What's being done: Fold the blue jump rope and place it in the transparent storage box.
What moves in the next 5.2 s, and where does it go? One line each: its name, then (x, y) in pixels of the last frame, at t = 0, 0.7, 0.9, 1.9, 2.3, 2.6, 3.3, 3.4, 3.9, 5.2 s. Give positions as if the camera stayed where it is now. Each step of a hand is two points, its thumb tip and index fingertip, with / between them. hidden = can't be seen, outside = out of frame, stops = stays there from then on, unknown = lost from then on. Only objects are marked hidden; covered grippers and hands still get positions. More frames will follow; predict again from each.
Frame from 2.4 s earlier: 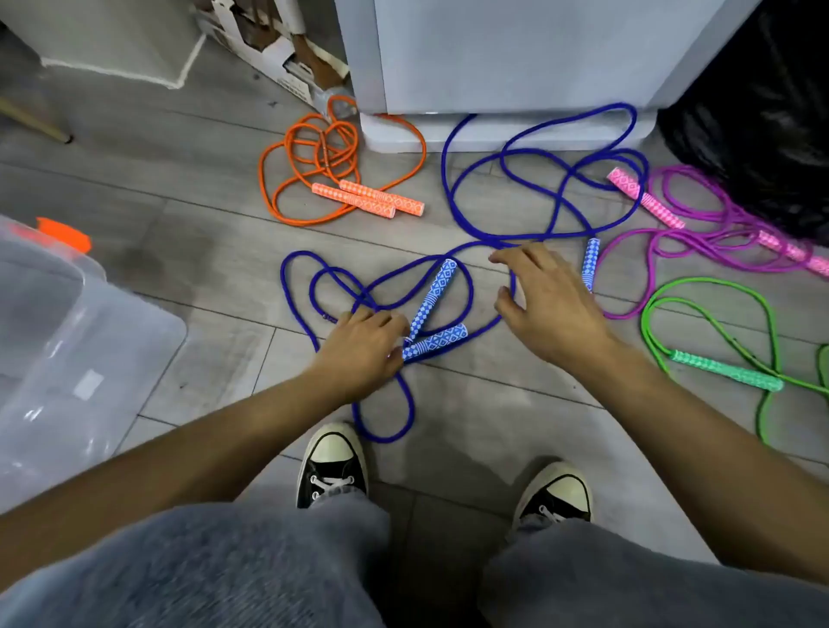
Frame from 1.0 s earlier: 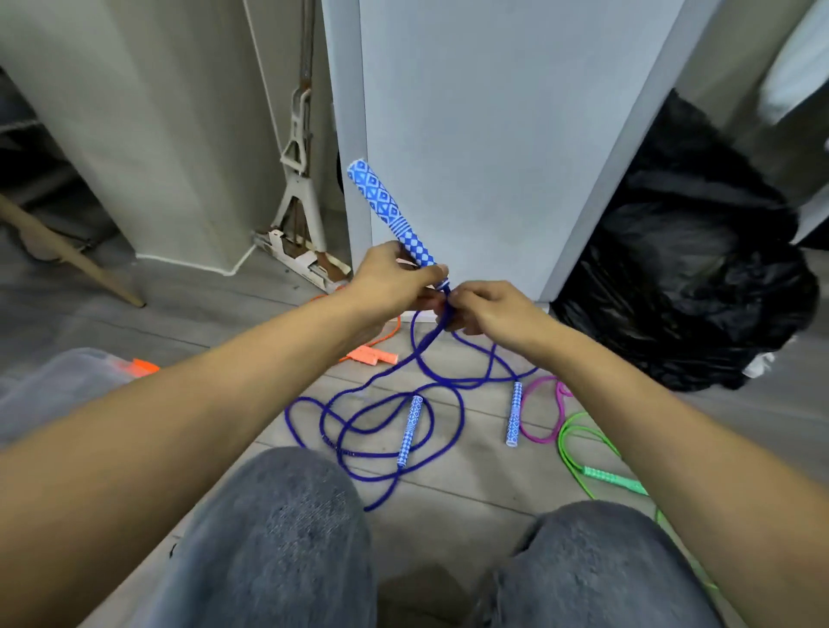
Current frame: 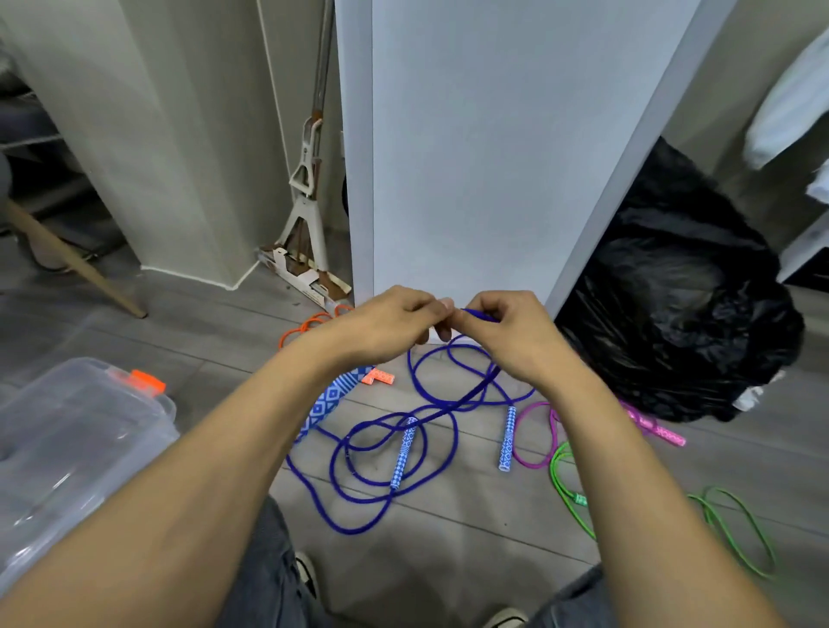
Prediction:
blue jump rope with patterned handles: (417, 414) (414, 356) (415, 346) (400, 312) (372, 310) (374, 315) (434, 329) (427, 316) (423, 288) (407, 303)
left hand: (448, 301)/(445, 338) (371, 273)/(391, 283) (390, 277)/(413, 291) (392, 269)/(407, 278) (304, 259)/(311, 256) (310, 244)/(327, 250) (440, 278)/(457, 308) (434, 274)/(444, 311) (409, 267)/(413, 303) (411, 275)/(434, 282)
right hand: (445, 310)/(465, 337) (512, 291)/(480, 289) (484, 285)/(474, 271) (413, 300)/(406, 297) (447, 343)/(442, 365) (499, 288)/(496, 307) (472, 283)/(469, 296) (467, 282)/(467, 299) (459, 286)/(454, 300) (427, 294)/(417, 288)

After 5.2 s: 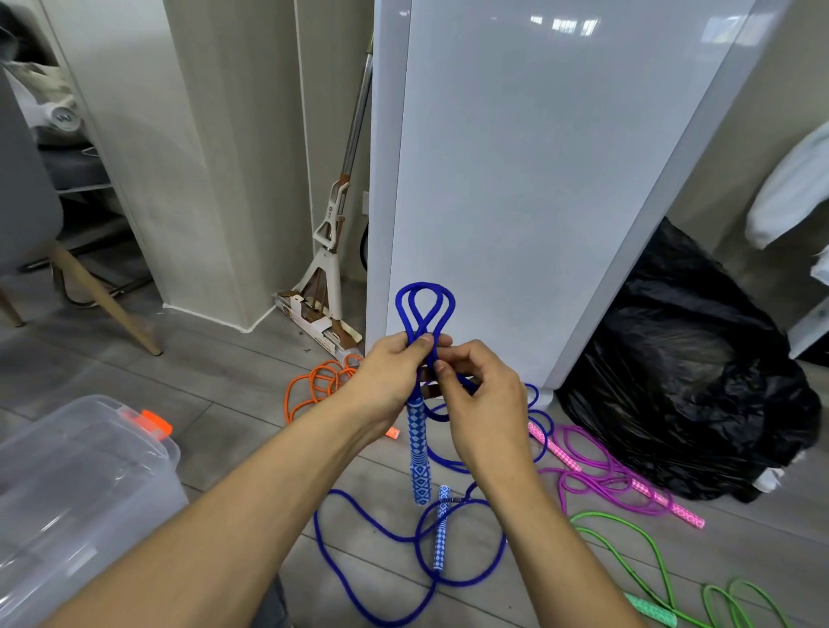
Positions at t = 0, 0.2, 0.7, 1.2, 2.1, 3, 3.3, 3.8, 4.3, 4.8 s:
blue jump rope with patterned handles: (422, 369) (417, 367) (373, 357) (375, 376) (427, 380) (402, 364) (424, 369) (427, 364) (372, 350) (374, 354)
left hand: (427, 341)/(448, 348) (418, 338)/(431, 345) (330, 318)/(341, 313) (360, 314)/(376, 318) (444, 363)/(451, 382) (390, 325)/(409, 329) (418, 336)/(437, 342) (421, 334)/(434, 339) (347, 317)/(353, 311) (358, 308)/(371, 309)
right hand: (442, 362)/(434, 356) (443, 370)/(420, 353) (454, 410)/(441, 418) (504, 361)/(492, 366) (468, 355)/(475, 360) (498, 351)/(475, 338) (464, 354)/(459, 346) (449, 365)/(434, 354) (472, 420)/(470, 444) (519, 361)/(510, 374)

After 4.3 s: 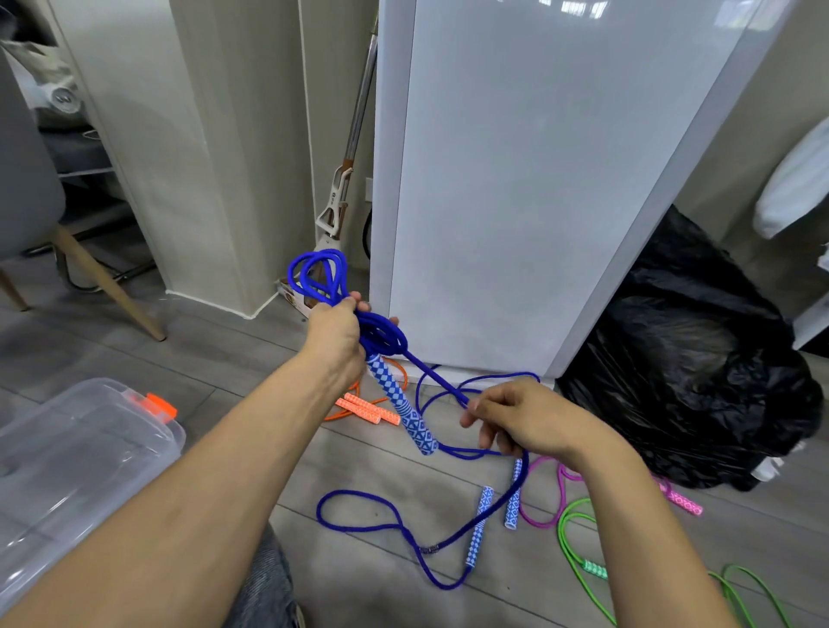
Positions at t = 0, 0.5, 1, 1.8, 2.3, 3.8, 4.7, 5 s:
blue jump rope with patterned handles: (376, 334) (377, 338) (441, 350) (406, 346) (396, 342) (406, 330) (397, 326) (440, 344)
left hand: (350, 302)/(357, 296) (362, 293)/(375, 294) (447, 336)/(457, 335) (394, 311)/(397, 319) (385, 314)/(392, 313) (393, 305)/(401, 307) (405, 304)/(412, 303) (456, 345)/(468, 339)
right hand: (475, 404)/(473, 427) (522, 346)/(514, 359) (470, 349)/(459, 360) (476, 358)/(468, 379) (506, 352)/(482, 340) (442, 359)/(443, 368) (469, 361)/(467, 378) (477, 341)/(466, 353)

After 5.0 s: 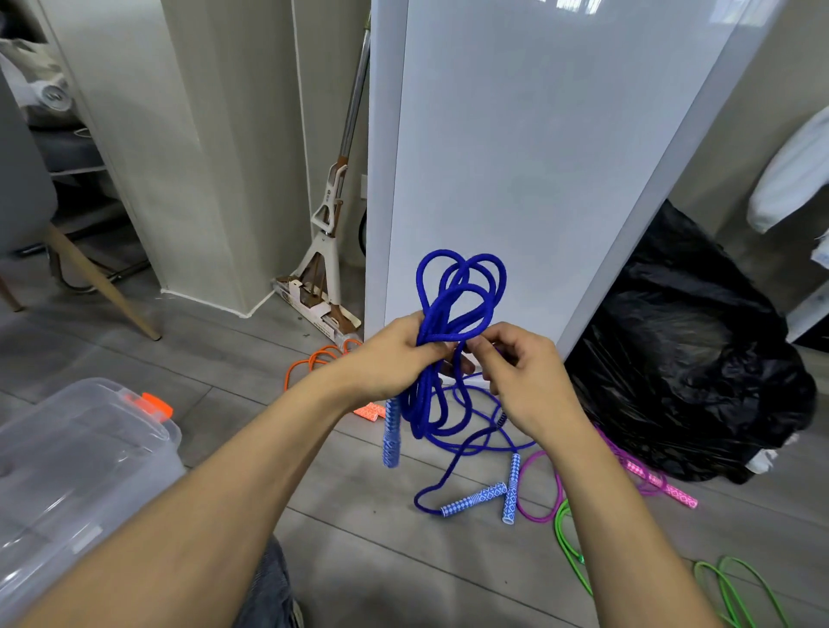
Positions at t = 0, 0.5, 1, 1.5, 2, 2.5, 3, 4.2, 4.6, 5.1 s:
blue jump rope with patterned handles: (435, 339) (431, 349) (397, 316) (358, 321) (417, 348) (410, 348) (385, 365) (432, 346) (392, 318) (464, 403)
left hand: (451, 340)/(463, 334) (457, 355)/(444, 366) (400, 303)/(403, 311) (354, 295)/(359, 299) (428, 330)/(432, 333) (421, 329)/(426, 335) (382, 376)/(382, 362) (425, 338)/(428, 324) (376, 323)/(377, 306) (445, 403)/(465, 389)
right hand: (472, 335)/(461, 348) (463, 337)/(459, 352) (472, 338)/(460, 363) (501, 336)/(484, 349) (472, 346)/(466, 335) (443, 361)/(429, 355) (471, 368)/(474, 372) (469, 368)/(455, 369) (425, 378)/(419, 389) (498, 342)/(499, 345)

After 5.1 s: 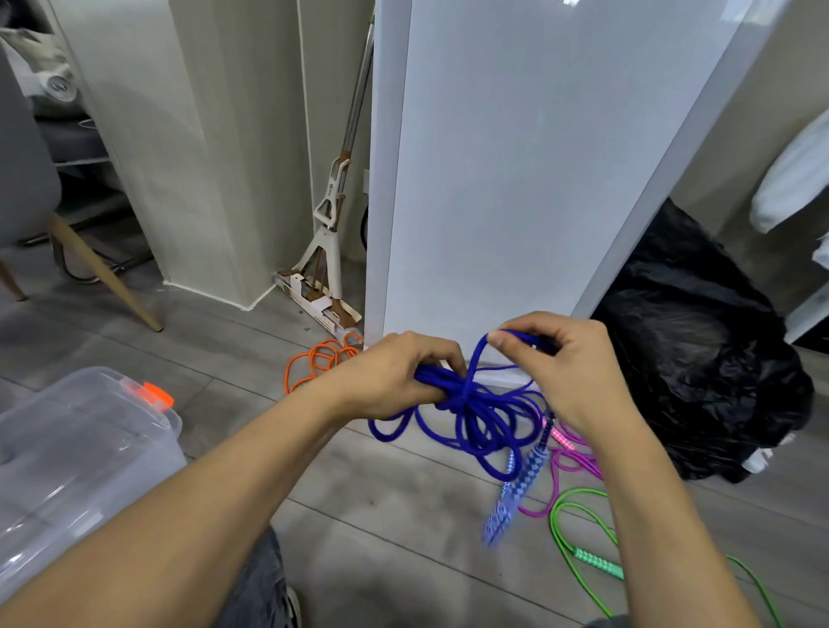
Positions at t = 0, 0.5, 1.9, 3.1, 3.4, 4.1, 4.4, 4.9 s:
blue jump rope with patterned handles: (460, 395) (424, 325) (418, 325) (425, 340) (423, 315) (418, 315) (410, 306) (413, 303)
left hand: (441, 395)/(461, 382) (423, 330)/(416, 316) (427, 332)/(435, 318) (424, 356)/(437, 351) (429, 323)/(442, 316) (421, 317)/(425, 305) (413, 311)/(416, 298) (418, 307)/(428, 297)
right hand: (495, 335)/(495, 338) (458, 372)/(439, 376) (488, 327)/(480, 335) (584, 297)/(589, 299) (521, 317)/(514, 346) (507, 337)/(509, 351) (505, 315)/(504, 342) (500, 339)/(503, 355)

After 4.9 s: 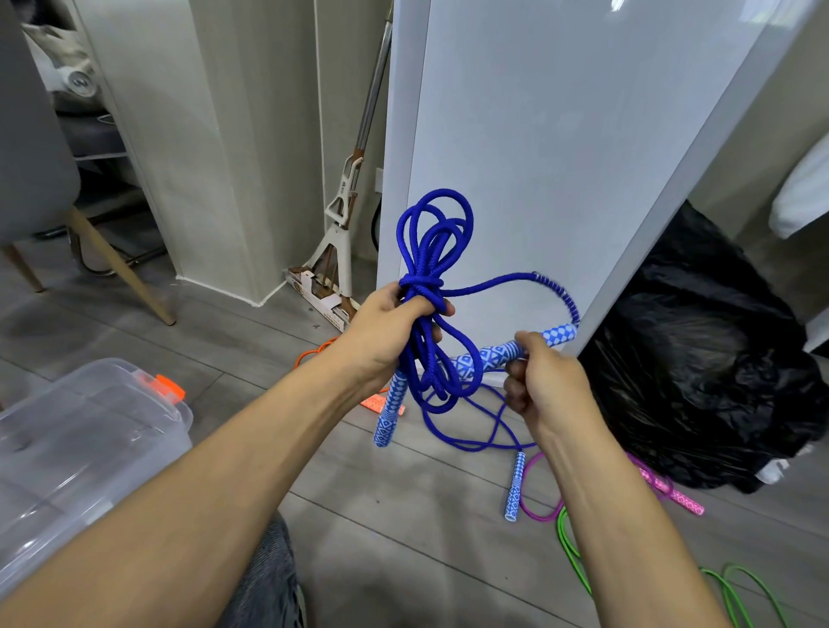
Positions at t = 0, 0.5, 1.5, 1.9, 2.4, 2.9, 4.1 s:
blue jump rope with patterned handles: (427, 300) (436, 292) (424, 298) (430, 297) (419, 295) (433, 296) (348, 289)
left hand: (432, 305)/(442, 295) (440, 295)/(453, 284) (439, 300)/(438, 287) (442, 301)/(438, 284) (433, 295)/(424, 286) (444, 298)/(438, 286) (349, 280)/(351, 272)
right hand: (514, 339)/(517, 355) (493, 364)/(510, 376) (494, 337)/(494, 351) (483, 335)/(484, 352) (485, 333)/(481, 352) (472, 356)/(487, 369) (485, 448)/(482, 439)

